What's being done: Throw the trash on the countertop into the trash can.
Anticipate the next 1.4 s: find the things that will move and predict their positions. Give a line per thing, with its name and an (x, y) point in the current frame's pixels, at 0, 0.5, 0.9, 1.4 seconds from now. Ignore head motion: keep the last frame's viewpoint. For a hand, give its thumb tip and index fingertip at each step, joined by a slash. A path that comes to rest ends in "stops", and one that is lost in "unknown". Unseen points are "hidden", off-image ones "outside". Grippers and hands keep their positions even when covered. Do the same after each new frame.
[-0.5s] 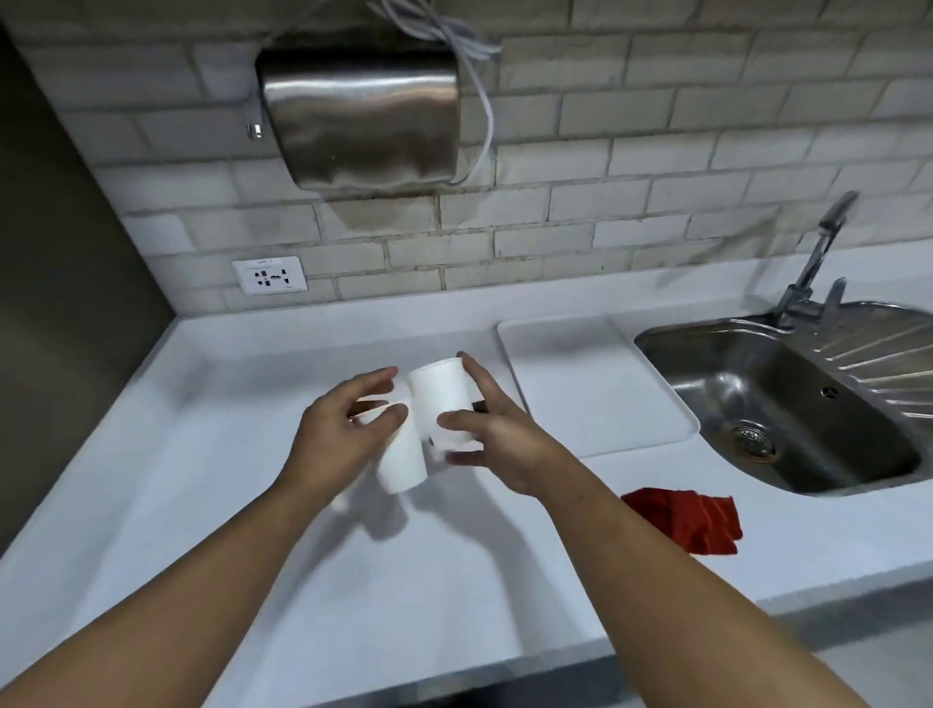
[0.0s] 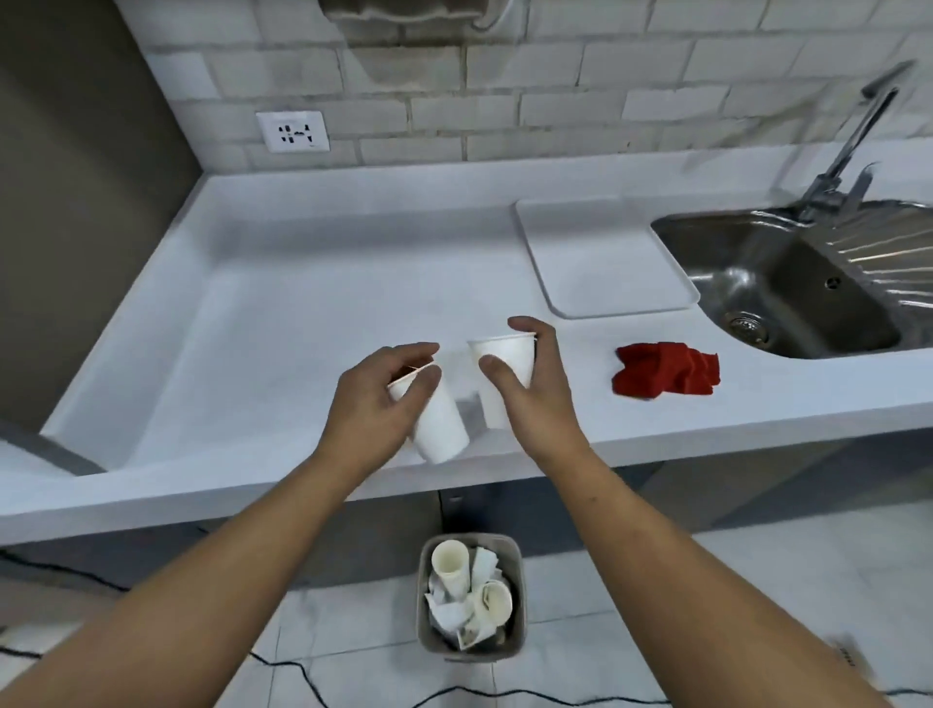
white paper cup: (433, 416) (428, 558) (435, 555) (455, 560)
white paper cup: (503, 377) (515, 572) (497, 599) (488, 603)
left hand: (431, 371)/(436, 349) (444, 560)/(432, 510) (450, 570)/(439, 524) (469, 577)/(462, 529)
right hand: (489, 362)/(510, 322) (489, 581)/(539, 531) (483, 620)/(505, 569) (477, 618)/(504, 561)

